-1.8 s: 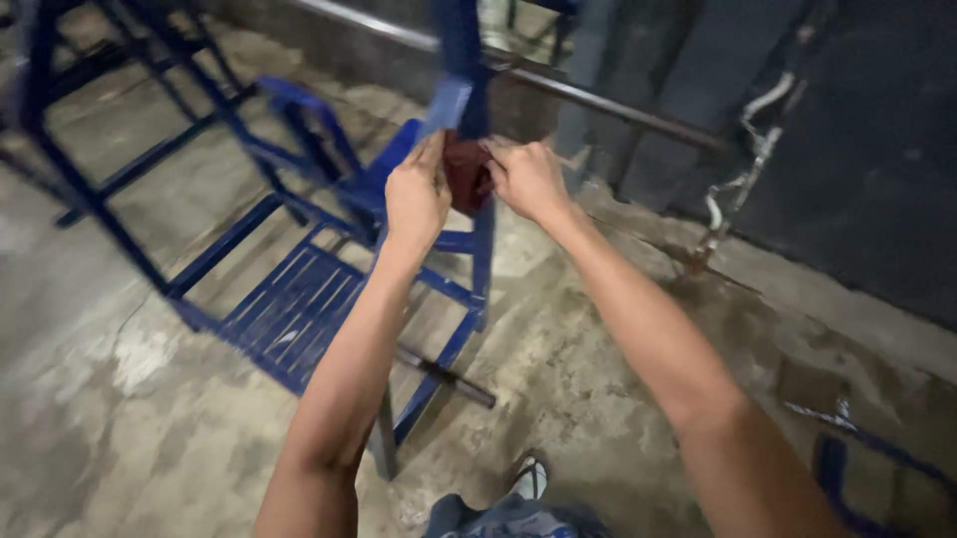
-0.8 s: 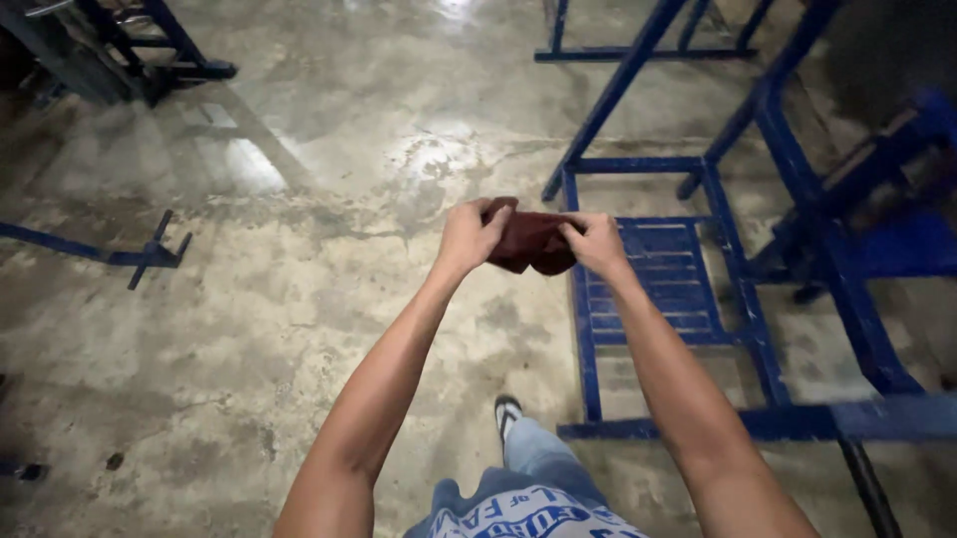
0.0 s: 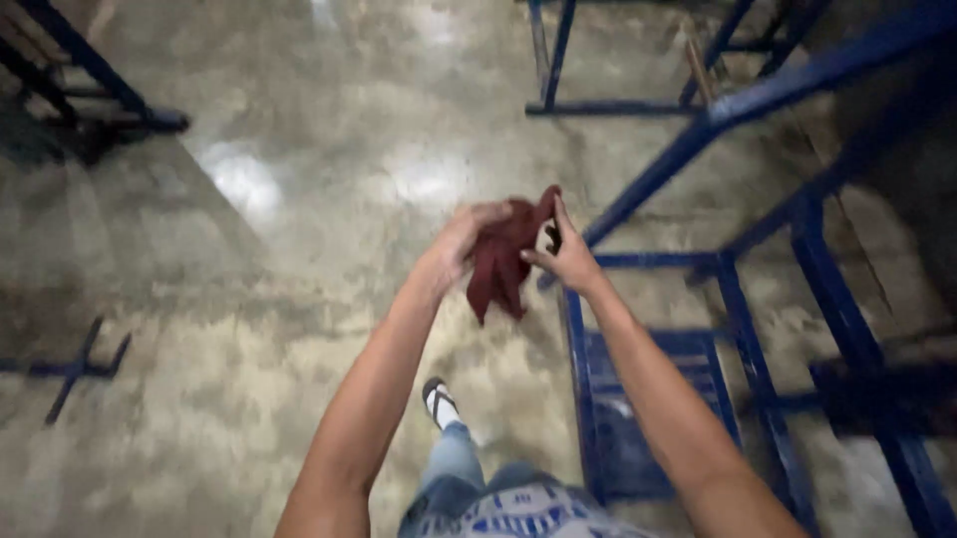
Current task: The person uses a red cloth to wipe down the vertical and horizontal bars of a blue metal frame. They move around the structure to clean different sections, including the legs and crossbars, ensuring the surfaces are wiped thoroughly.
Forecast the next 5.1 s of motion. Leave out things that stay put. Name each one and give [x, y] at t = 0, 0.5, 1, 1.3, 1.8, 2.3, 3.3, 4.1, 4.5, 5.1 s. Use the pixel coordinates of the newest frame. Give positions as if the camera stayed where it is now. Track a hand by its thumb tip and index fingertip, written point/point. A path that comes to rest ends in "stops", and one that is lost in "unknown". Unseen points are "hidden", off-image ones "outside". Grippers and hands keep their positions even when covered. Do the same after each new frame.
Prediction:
dark red cloth: [505, 254] [507, 191] [551, 140] [592, 63] [649, 28] [715, 17] outside [951, 8] [954, 2] outside
left hand: [505, 206]/[518, 203] [504, 136]/[519, 145] [519, 68]/[557, 101] [565, 7]/[592, 31] outside outside outside [914, 26]/outside [921, 19]/outside outside
right hand: [523, 252]/[552, 197] [519, 211]/[517, 194] [593, 125]/[585, 110] [635, 62]/[628, 46] [692, 50]/[694, 44] [743, 40]/[756, 41] [905, 6]/[915, 13] [928, 7]/outside [921, 6]/outside outside

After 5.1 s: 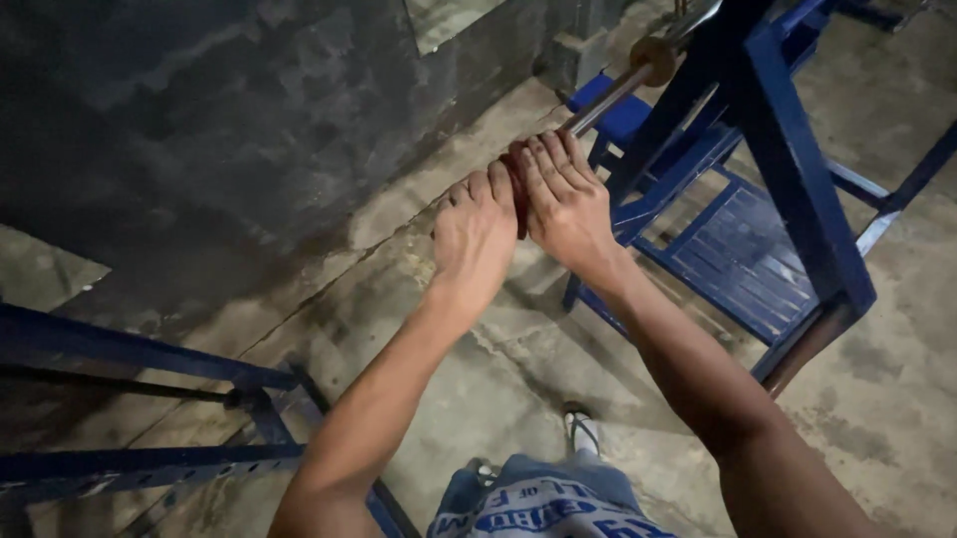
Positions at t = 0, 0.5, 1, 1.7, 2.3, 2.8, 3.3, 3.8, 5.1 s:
dark red cloth: [519, 182] [509, 164] [523, 119] [538, 168] [512, 233] [477, 291] [481, 294] [474, 304] [533, 160]
left hand: [495, 203]/[488, 160] [501, 200]/[481, 159] [519, 155]/[501, 117] [510, 204]/[509, 150] [501, 249]/[490, 200] [461, 281]/[467, 240] [456, 292]/[471, 255] [451, 295]/[460, 262] [539, 201]/[531, 149]
right hand: [529, 186]/[522, 146] [530, 187]/[515, 154] [541, 142]/[528, 110] [552, 181]/[553, 141] [534, 237]/[530, 192] [510, 274]/[493, 233] [508, 290]/[504, 248] [508, 296]/[501, 259] [564, 190]/[560, 156]

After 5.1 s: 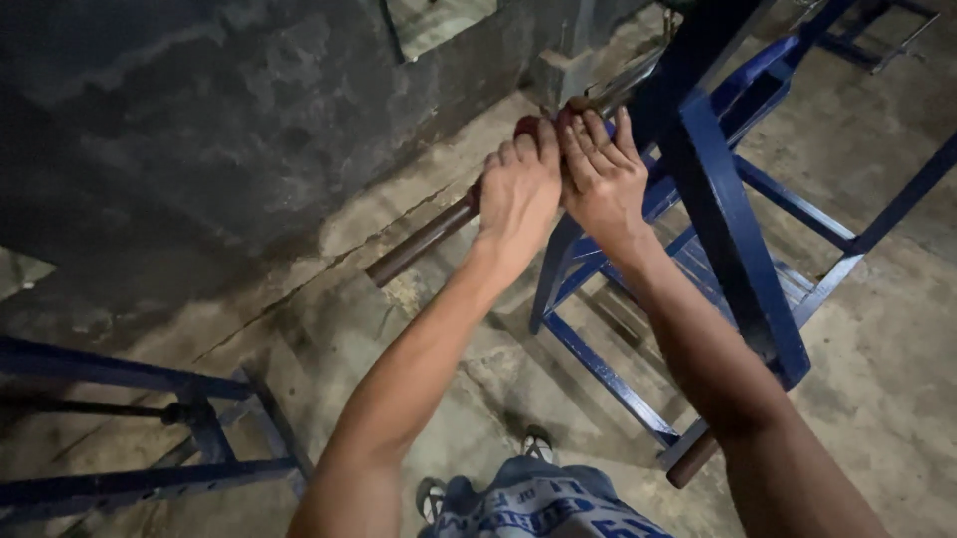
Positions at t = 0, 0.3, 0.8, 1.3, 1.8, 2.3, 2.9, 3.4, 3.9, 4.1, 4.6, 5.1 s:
dark red cloth: [538, 130] [507, 186] [528, 160] [571, 114] [512, 214] [459, 327] [335, 459] [422, 504] outside outside outside outside
left hand: [542, 171]/[537, 120] [489, 223]/[479, 171] [523, 194]/[506, 147] [555, 146]/[548, 104] [483, 245]/[483, 190] [450, 337]/[451, 293] [309, 453]/[330, 399] outside outside outside outside outside
right hand: [567, 160]/[564, 125] [526, 219]/[525, 181] [547, 178]/[539, 152] [572, 145]/[578, 116] [521, 242]/[522, 212] [466, 339]/[466, 313] [391, 442]/[390, 424] [454, 517]/[461, 489] outside outside outside outside

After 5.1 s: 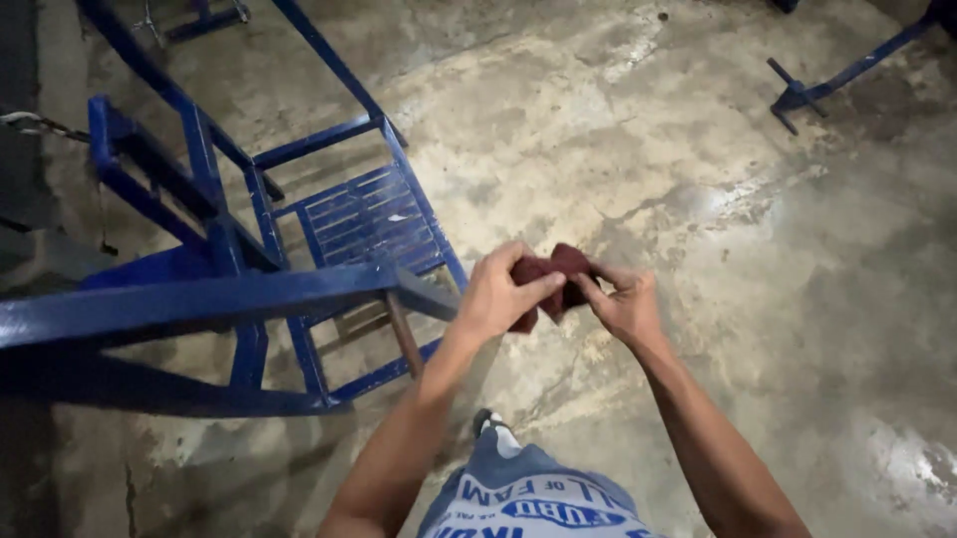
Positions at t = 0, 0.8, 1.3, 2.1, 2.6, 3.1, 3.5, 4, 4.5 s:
dark red cloth: [550, 281] [375, 233] [331, 217] [243, 154] [117, 110] [132, 110] [253, 180] [275, 199] [334, 239]
left hand: [555, 274]/[531, 272] [361, 227]/[346, 223] [336, 234]/[314, 210] [252, 161]/[222, 145] [133, 122]/[93, 102] [151, 123]/[116, 103] [282, 196]/[240, 184] [299, 215]/[255, 200] [361, 244]/[327, 241]
right hand: [576, 276]/[579, 260] [398, 244]/[394, 235] [345, 226]/[331, 211] [273, 160]/[254, 150] [151, 121]/[135, 113] [158, 118]/[146, 112] [276, 175]/[262, 168] [295, 197]/[284, 191] [356, 232]/[339, 229]

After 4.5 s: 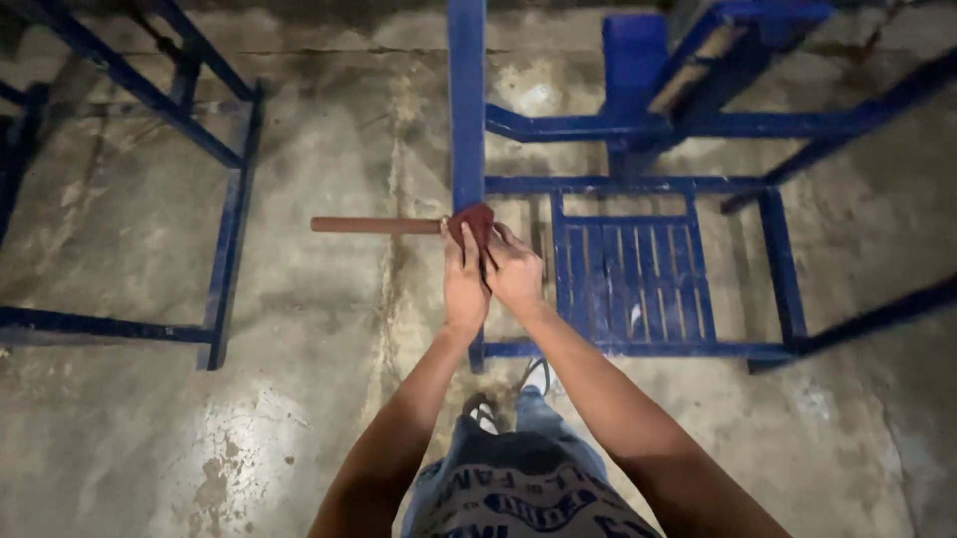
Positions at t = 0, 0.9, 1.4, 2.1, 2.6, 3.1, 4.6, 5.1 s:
dark red cloth: [473, 227] [528, 313] [610, 279] [696, 216] [724, 162] [720, 154] [655, 162] [639, 118]
left hand: [482, 258]/[465, 221] [500, 290]/[500, 277] [576, 235]/[575, 246] [667, 191]/[677, 195] [723, 166]/[722, 159] [705, 134]/[703, 130] [647, 154]/[636, 130] [645, 143]/[637, 137]
right hand: [487, 251]/[485, 231] [548, 308]/[552, 310] [661, 278]/[649, 282] [758, 205]/[737, 209] [764, 145]/[740, 149] [761, 153]/[741, 154] [675, 155]/[652, 158] [677, 151]/[657, 159]

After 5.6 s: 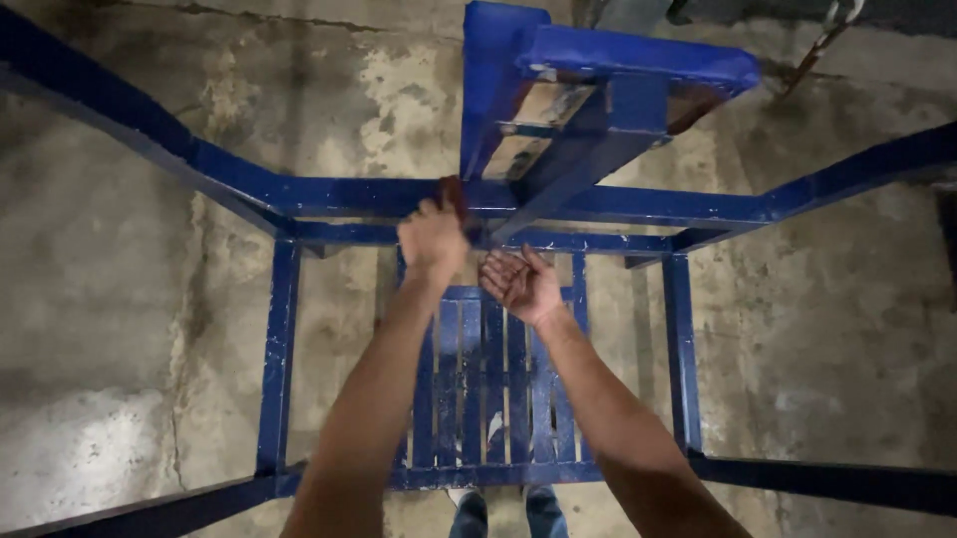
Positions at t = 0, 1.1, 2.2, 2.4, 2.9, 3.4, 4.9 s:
dark red cloth: [450, 199] [525, 247] [541, 197] [585, 191] [514, 232] [502, 259] outside
left hand: [457, 231]/[445, 190] [542, 270]/[522, 234] [550, 221]/[535, 177] [587, 227]/[578, 173] [525, 249]/[507, 199] [531, 269]/[481, 244] outside
right hand: [525, 244]/[495, 252] [537, 258]/[525, 251] [555, 245]/[533, 239] [582, 237]/[559, 231] [568, 270]/[544, 279] [533, 274]/[500, 282] [469, 415]/[453, 442]

